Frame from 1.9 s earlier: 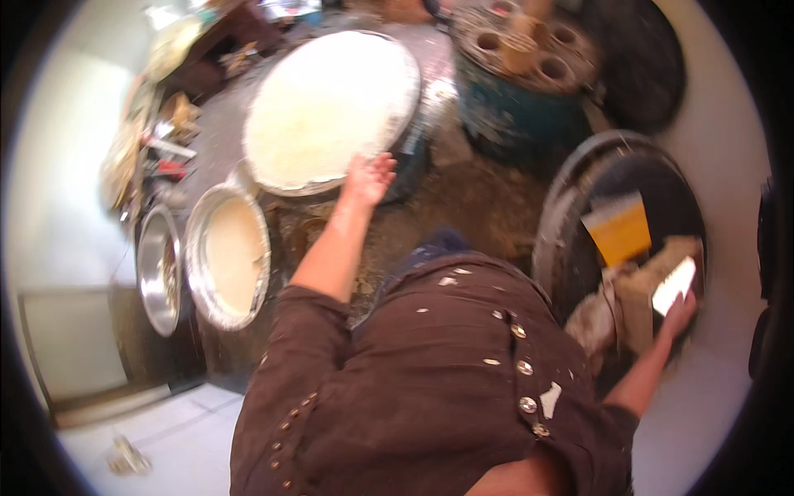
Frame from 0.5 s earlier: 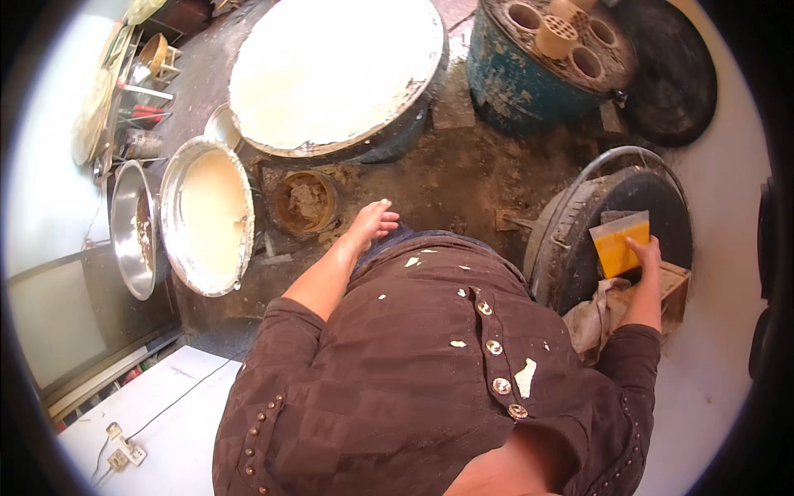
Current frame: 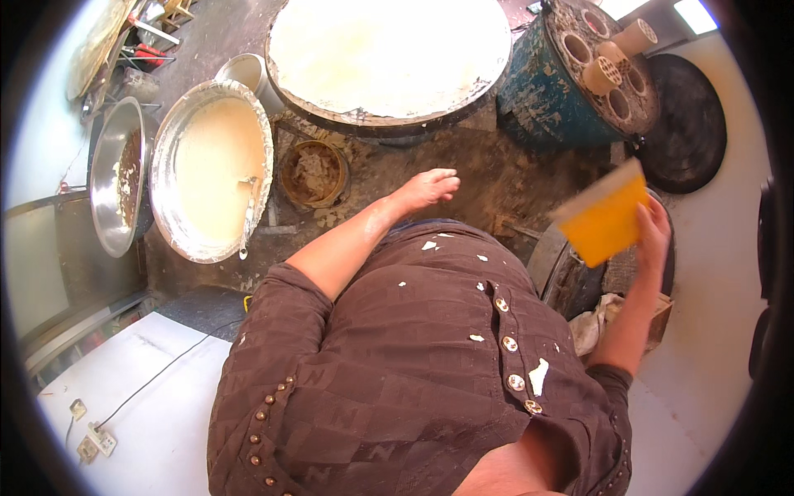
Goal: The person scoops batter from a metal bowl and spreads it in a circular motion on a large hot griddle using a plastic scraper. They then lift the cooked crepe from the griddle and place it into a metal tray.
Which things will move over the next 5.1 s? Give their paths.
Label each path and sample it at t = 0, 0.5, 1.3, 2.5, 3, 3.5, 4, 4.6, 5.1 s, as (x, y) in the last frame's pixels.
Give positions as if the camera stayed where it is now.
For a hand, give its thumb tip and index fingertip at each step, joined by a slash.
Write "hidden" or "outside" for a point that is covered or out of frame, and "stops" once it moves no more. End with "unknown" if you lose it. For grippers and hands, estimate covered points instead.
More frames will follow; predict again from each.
yellow plastic scraper: (603, 215) (452, 165) (519, 86) (287, 9) (329, 142) (383, 176) (471, 135) (415, 145) (369, 136)
large cooked crepe: (388, 52) (388, 52) (388, 52) (388, 52) (388, 52) (388, 52) (388, 52) (383, 36) (391, 22)
left hand: (455, 181)/(453, 174) (419, 187)/(431, 187) (344, 146)/(355, 146) (343, 170)/(352, 172) (302, 181)/(313, 179) (321, 202)/(331, 201) (314, 104)/(314, 94) (314, 104)/(310, 85) (333, 77)/(333, 73)
right hand: (642, 209)/(643, 197) (472, 158)/(469, 150) (526, 76)/(531, 85) outside (316, 168)/(315, 168) (383, 174)/(386, 162) (474, 137)/(480, 140) (421, 134)/(434, 137) (374, 129)/(383, 123)

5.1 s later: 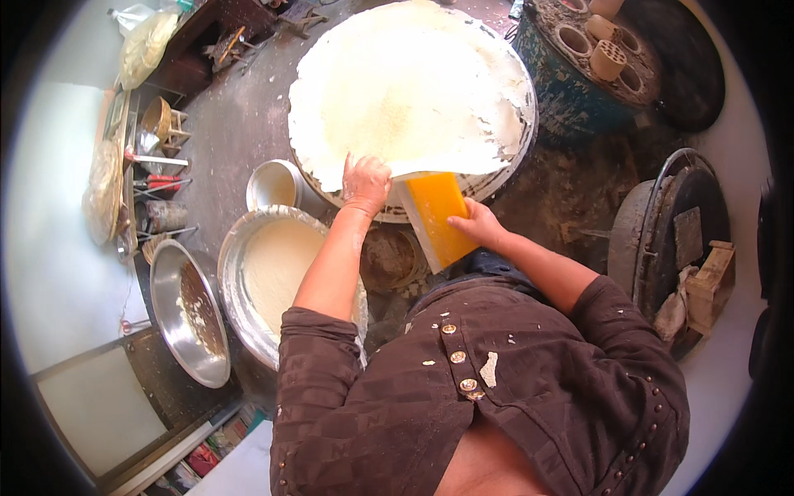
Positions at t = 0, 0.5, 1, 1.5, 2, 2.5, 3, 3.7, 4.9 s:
yellow plastic scraper: (438, 218) (433, 208) (440, 172) (438, 117) (471, 91) (482, 156) (459, 162) (469, 173) (424, 84)
large cooked crepe: (407, 94) (420, 51) (418, 57) (419, 48) (414, 34) (423, 52) (411, 78) (401, 51) (396, 12)
left hand: (388, 180)/(387, 177) (359, 79)/(346, 78) (362, 110)/(351, 110) (360, 71)/(352, 69) (335, 26)/(327, 26) (359, 120)/(347, 124) (402, 180)/(394, 145) (386, 103)/(375, 108) outside
right hand: (449, 219)/(452, 207) (450, 214)/(455, 202) (473, 189)/(457, 174) (461, 129)/(448, 115) (490, 104)/(482, 89) (512, 172)/(498, 157) (483, 179)/(483, 174) (485, 188)/(473, 173) (441, 88)/(431, 84)

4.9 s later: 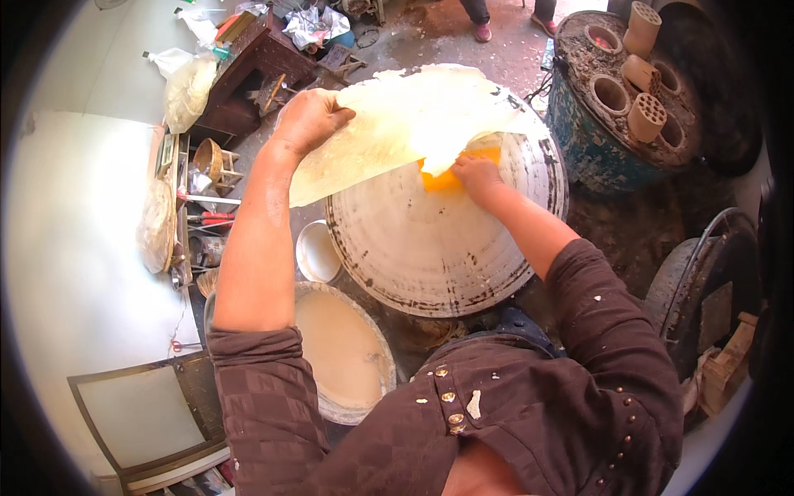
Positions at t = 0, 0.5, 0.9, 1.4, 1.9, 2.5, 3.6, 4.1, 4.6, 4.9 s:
yellow plastic scraper: (452, 172) (525, 172) (523, 345) (530, 354) (416, 391) (333, 399) (378, 388) (430, 377) (411, 385) (401, 397)
large cooked crepe: (403, 124) (396, 145) (425, 231) (459, 342) (289, 337) (225, 358) (248, 358) stops
metal ladle: (382, 383) (382, 383) (382, 383) (382, 383) (382, 383) (382, 383) (382, 383) (386, 383) (363, 362) (355, 353)
left hand: (348, 114)/(339, 112) (382, 194)/(373, 197) (477, 286)/(478, 284) (444, 351)/(442, 326) (195, 346)/(205, 335) (214, 389)/(215, 380) (298, 387)/(306, 380) (396, 407)/(398, 409) (344, 384)/(349, 367) (339, 376)/(343, 367)
right hand: (469, 176)/(459, 171) (551, 188)/(544, 180) (551, 337)/(552, 324) (562, 327)/(558, 315) (467, 364)/(466, 344) (374, 386)/(376, 370) (431, 380)/(434, 370) (445, 370)/(450, 363) (416, 389)/(421, 383) (442, 385)/(450, 375)

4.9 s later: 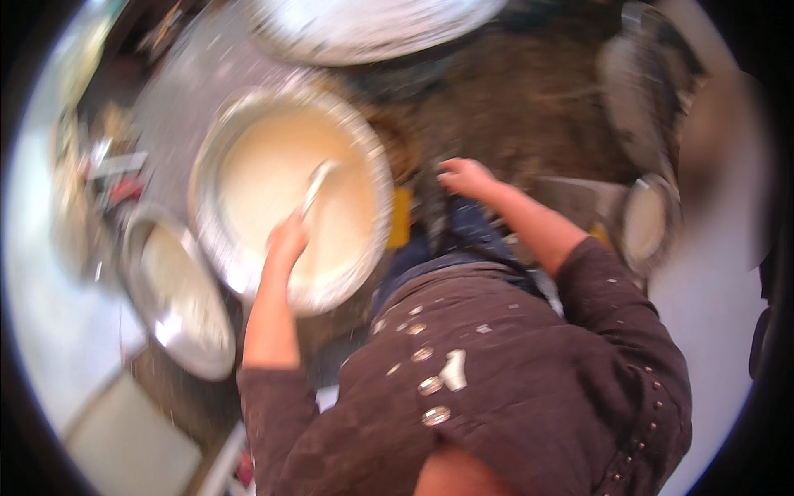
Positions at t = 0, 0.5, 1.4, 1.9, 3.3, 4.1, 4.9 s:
metal ladle: (313, 192) (317, 197) (322, 186) (301, 190) (301, 190) (392, 17) (275, 141)
white slotted scraper: hidden hidden hidden hidden (486, 58) (537, 43) (376, 15)
left hand: (301, 223)/(303, 213) (325, 224)/(323, 215) (332, 203)/(338, 200) (314, 210)/(318, 206) (303, 223)/(314, 219) (421, 56)/(391, 38) (290, 176)/(313, 177)
right hand: (443, 179)/(445, 169) (628, 214)/(633, 212) (649, 240)/(649, 239) (674, 210)/(672, 209) (502, 46)/(493, 50) (555, 42)/(550, 43) (393, 15)/(393, 14)

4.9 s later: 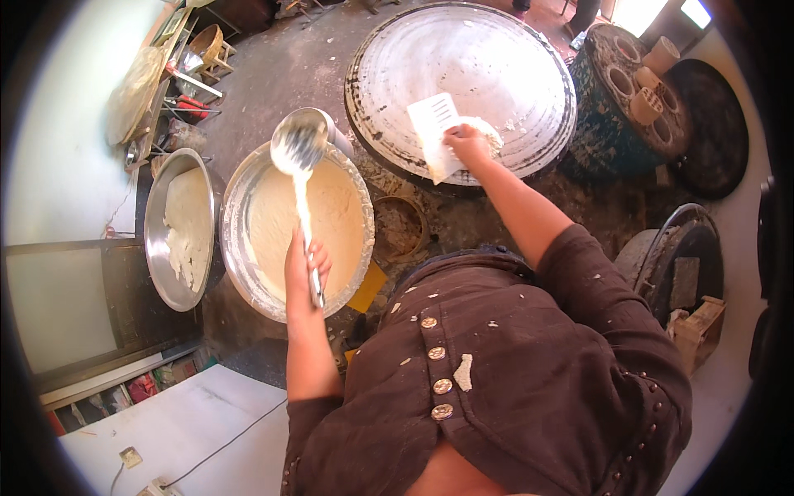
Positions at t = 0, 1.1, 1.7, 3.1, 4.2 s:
metal ladle: (303, 198) (333, 240) stops
white slotted scraper: (435, 131) (514, 120) (518, 123) (542, 106) (518, 38)
left hand: (296, 235)/(310, 244) (345, 105)/(366, 108) (376, 162)/(380, 164) (392, 149)/(399, 146) (375, 172)/(381, 168)
right hand: (448, 139)/(450, 136) (527, 135)/(527, 135) (536, 138)/(535, 138) (560, 105)/(559, 107) (535, 38)/(536, 38)

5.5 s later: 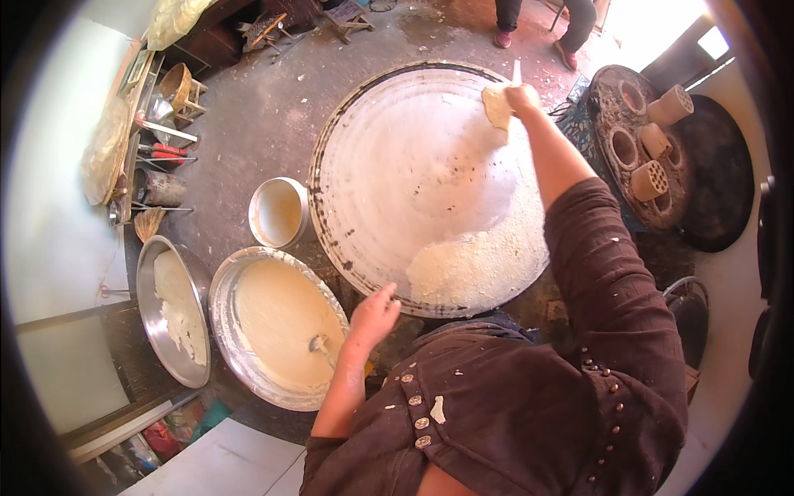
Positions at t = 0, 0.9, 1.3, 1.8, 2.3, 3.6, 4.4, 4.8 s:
white slotted scraper: (516, 77) (499, 72) (410, 91) (399, 74) (413, 64) (328, 173) (360, 235) (350, 253)
left hand: (395, 303)/(390, 287) (373, 320)/(378, 321) (335, 317)/(348, 312) (310, 292)/(329, 280) (306, 300)/(318, 293) (258, 241)/(284, 221) (387, 344)/(393, 341) (373, 344)/(379, 341)
right hand: (511, 93)/(516, 96) (509, 89)/(512, 87) (417, 90)/(420, 88) (418, 87)/(418, 86) (427, 77)/(424, 75) (361, 180)/(358, 179) (390, 211)/(378, 216) (379, 229)/(370, 236)

